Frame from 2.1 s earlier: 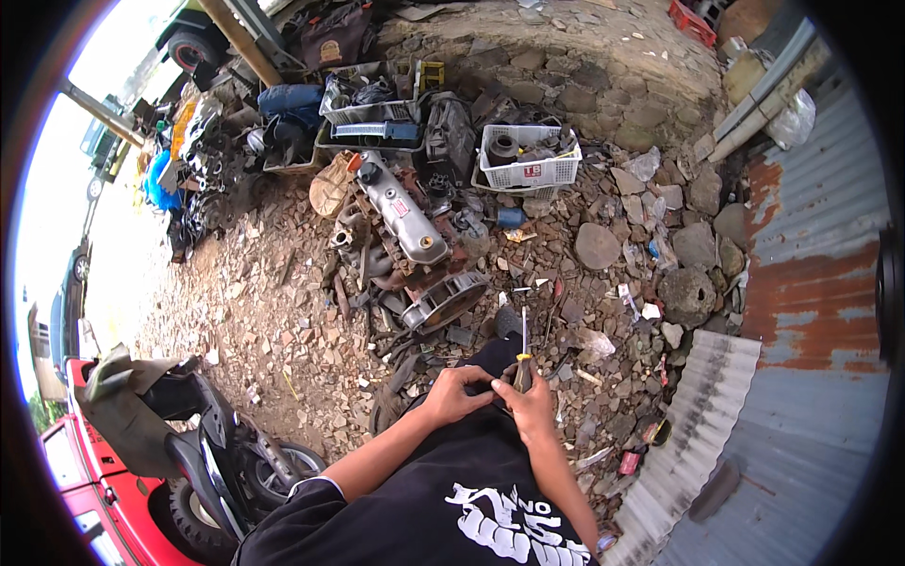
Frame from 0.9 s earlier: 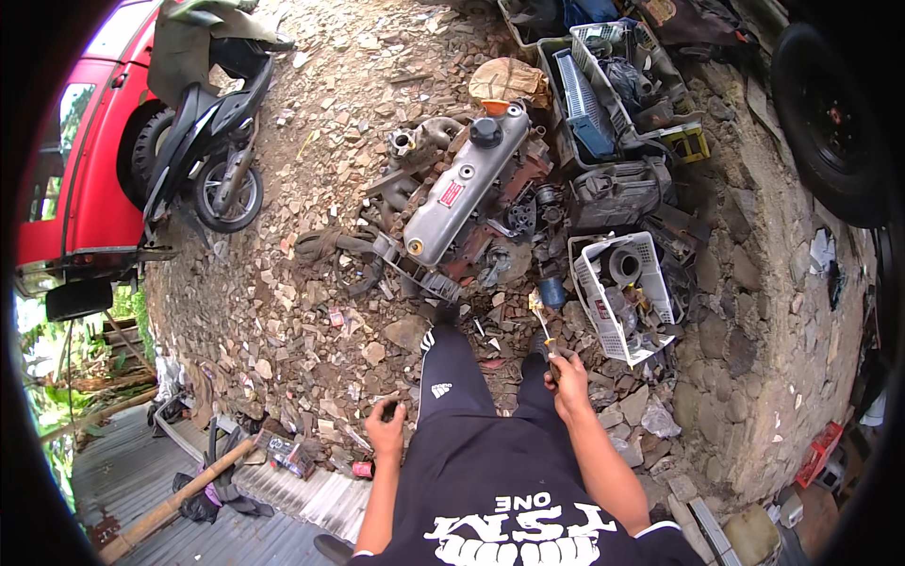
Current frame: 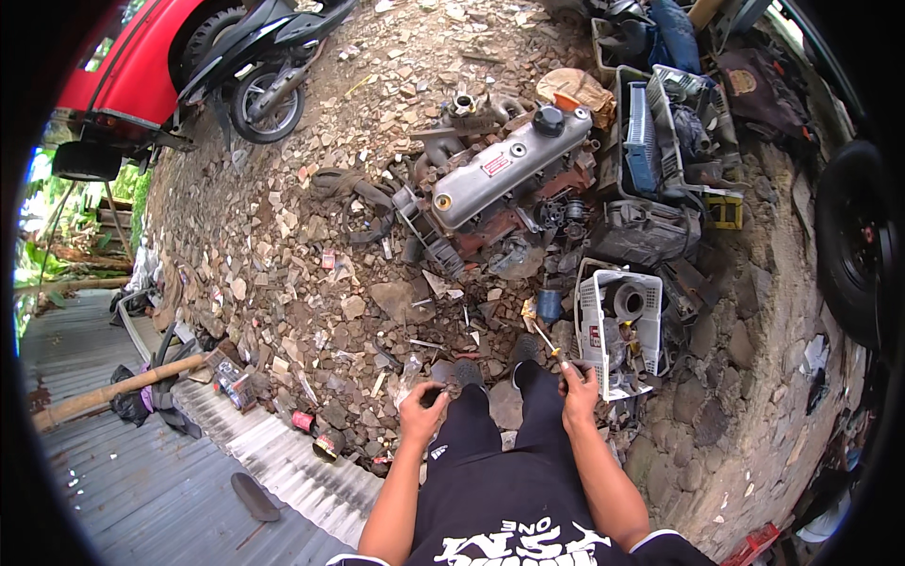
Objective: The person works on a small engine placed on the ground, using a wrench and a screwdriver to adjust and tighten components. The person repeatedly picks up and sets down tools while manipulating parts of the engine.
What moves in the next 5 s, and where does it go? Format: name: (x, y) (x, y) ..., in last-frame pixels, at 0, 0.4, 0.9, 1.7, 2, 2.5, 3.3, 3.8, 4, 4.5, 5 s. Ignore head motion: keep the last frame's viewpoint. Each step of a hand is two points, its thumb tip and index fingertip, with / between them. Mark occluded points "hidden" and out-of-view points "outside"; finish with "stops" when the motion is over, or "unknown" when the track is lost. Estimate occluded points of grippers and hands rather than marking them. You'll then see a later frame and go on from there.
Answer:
screwdriver with yellow and black handle: (557, 354) (570, 279) (570, 258) (571, 269) (565, 269) (568, 256) (560, 255) (546, 250) (527, 239) stops
small dark engine part: (431, 395) (482, 337) (490, 263) (487, 246) (490, 241) (494, 236) hidden hidden hidden hidden hidden
left hand: (444, 391)/(440, 386) (493, 332)/(490, 325) (496, 259)/(494, 252) (497, 244)/(496, 236) (500, 243)/(502, 234) (498, 245)/(501, 236) (501, 243)/(500, 236) (499, 244)/(493, 235) (503, 253)/(498, 245) (504, 251)/(504, 246) (504, 250)/(506, 249)
right hand: (563, 363)/(571, 363) (577, 288)/(588, 289) (585, 267)/(583, 256) (591, 282)/(587, 273) (586, 280)/(586, 269) (587, 266)/(590, 256) (580, 263)/(584, 254) (557, 251)/(578, 241) (529, 239)/(543, 219) stops

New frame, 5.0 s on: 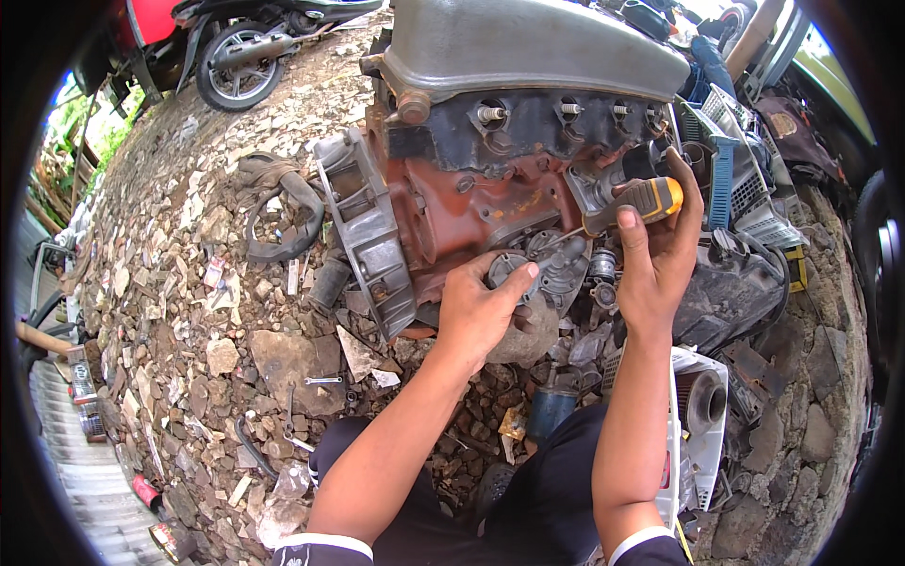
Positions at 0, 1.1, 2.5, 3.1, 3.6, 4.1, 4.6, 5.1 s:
screwdriver with yellow and black handle: (605, 218) (607, 216) (579, 193) (588, 204) (585, 202) (576, 191) (607, 192) (605, 197)
left hand: (535, 265)/(533, 271) (541, 266)/(535, 256) (538, 270)/(529, 258) (535, 267)/(524, 255) (537, 263)/(524, 249) stops
right hand: (626, 200)/(673, 154) (624, 199)/(670, 154) (596, 167)/(594, 108) (614, 163)/(608, 144) (604, 159)/(593, 133) (607, 148)/(602, 110) (646, 144)/(648, 112) (645, 144)/(642, 107)

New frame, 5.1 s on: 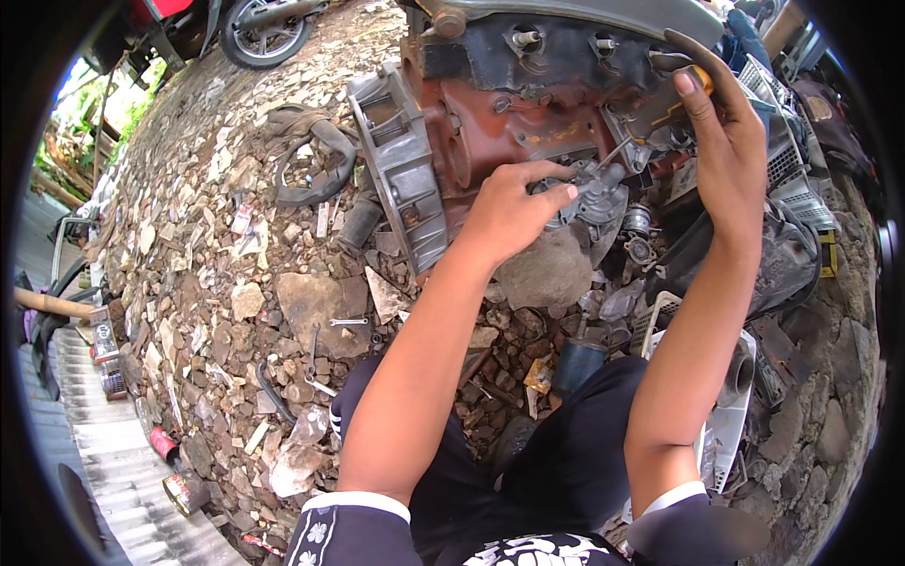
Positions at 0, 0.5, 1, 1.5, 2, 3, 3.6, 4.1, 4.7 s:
screwdriver with yellow and black handle: (643, 125) (626, 124) (632, 128) (633, 128) (636, 125) (620, 130) (616, 142) (608, 129) (619, 134)
right hand: (680, 73)/(675, 43) (665, 78)/(654, 45) (682, 92)/(657, 51) (674, 88)/(652, 54) (677, 86)/(656, 58) (625, 75)/(650, 76) (636, 129)/(624, 52) (610, 100)/(597, 28) (625, 98)/(607, 27)

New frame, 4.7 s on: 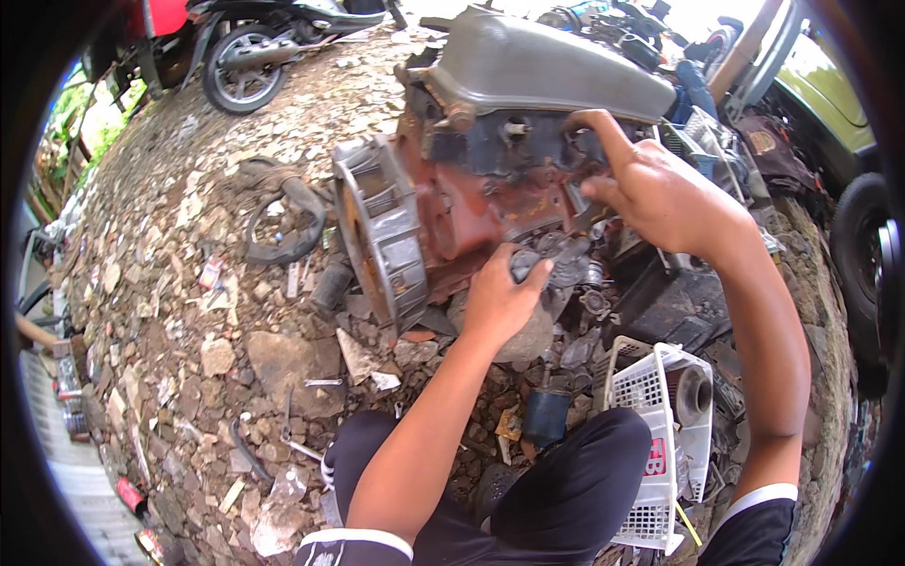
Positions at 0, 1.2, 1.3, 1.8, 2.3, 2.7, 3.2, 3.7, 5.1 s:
left hand: (551, 261)/(525, 255) (525, 236)/(512, 234) (522, 237)/(509, 235) (524, 242)/(520, 250) (525, 240)/(523, 251) (525, 240)/(522, 255) (527, 242)/(530, 254) (526, 241)/(525, 252) (525, 240)/(522, 250)
right hand: (598, 183)/(587, 121) (585, 188)/(580, 115) (586, 183)/(579, 106) (590, 190)/(579, 118) (601, 194)/(590, 112) (594, 180)/(576, 100) (599, 189)/(587, 109) (613, 194)/(584, 122) (601, 194)/(593, 129)

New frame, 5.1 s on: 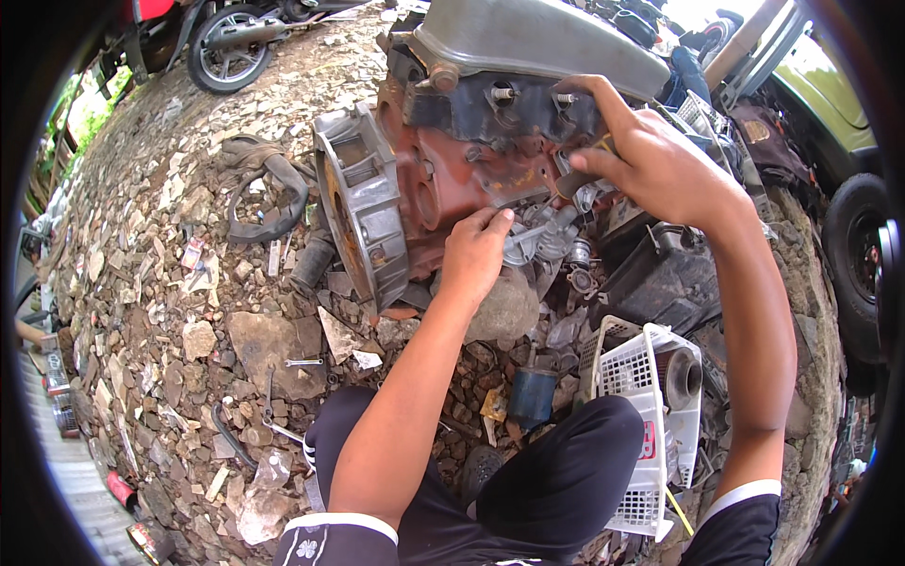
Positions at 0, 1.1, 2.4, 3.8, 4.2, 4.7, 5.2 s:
screwdriver with yellow and black handle: (574, 180) (671, 229) (451, 332) (336, 389) (329, 383) (337, 391) (358, 372)
dark rusty wrench: (269, 393) (269, 393) (269, 393) (269, 393) (269, 393) (260, 402) (256, 412)
left hand: (507, 211)/(504, 222) (449, 225)/(441, 223) (379, 368)/(370, 361) (302, 470)/(299, 463) (313, 441)/(311, 433) (288, 436)/(272, 414) (306, 418)/(291, 391)
right hand: (588, 161)/(580, 96) (697, 247)/(680, 243) (484, 310)/(486, 303) (336, 399)/(338, 388) (323, 395)/(329, 384) (332, 400)/(334, 390) (350, 384)/(352, 369)

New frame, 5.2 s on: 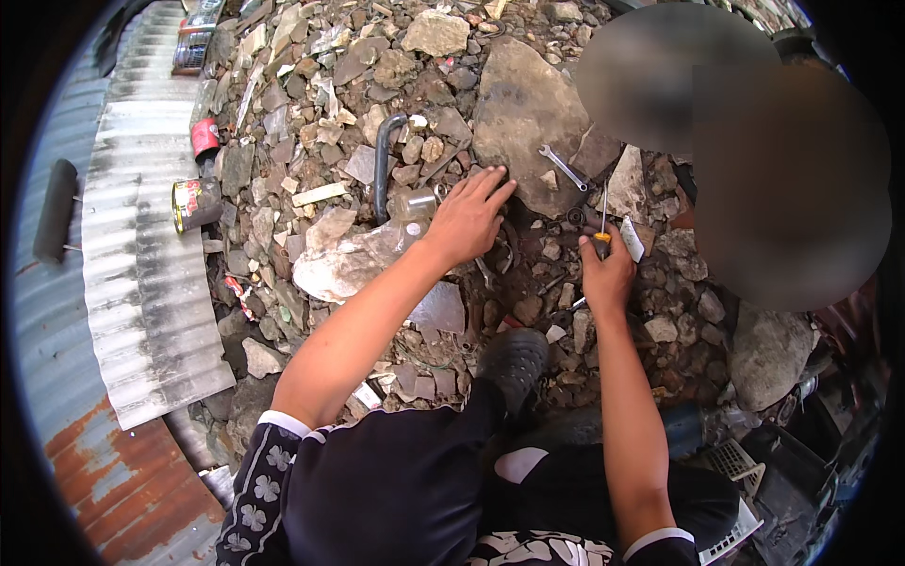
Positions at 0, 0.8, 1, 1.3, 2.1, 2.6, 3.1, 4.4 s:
screwdriver with yellow and black handle: (602, 236) (646, 348) (631, 381) (627, 383) (667, 344) (626, 321) (610, 331) hidden
silver combination wrench: hidden (612, 314) (612, 314) (612, 314) (612, 314) (612, 314) (594, 355) hidden
long rusty metal tool: hidden hidden hidden (572, 352) (613, 280) (612, 282) (612, 282) hidden
left hand: (496, 218)/(510, 177) (556, 335)/(587, 303) (556, 355)/(592, 328) (566, 359)/(581, 342) (559, 323)/(571, 310) (514, 279)/(524, 249) (508, 268)/(532, 241) unknown
right hand: (583, 239)/(597, 225) (644, 360)/(645, 328) (630, 394)/(628, 361) (628, 399)/(629, 371) (660, 350)/(670, 336) (621, 329)/(627, 304) (606, 337)/(615, 323) unknown

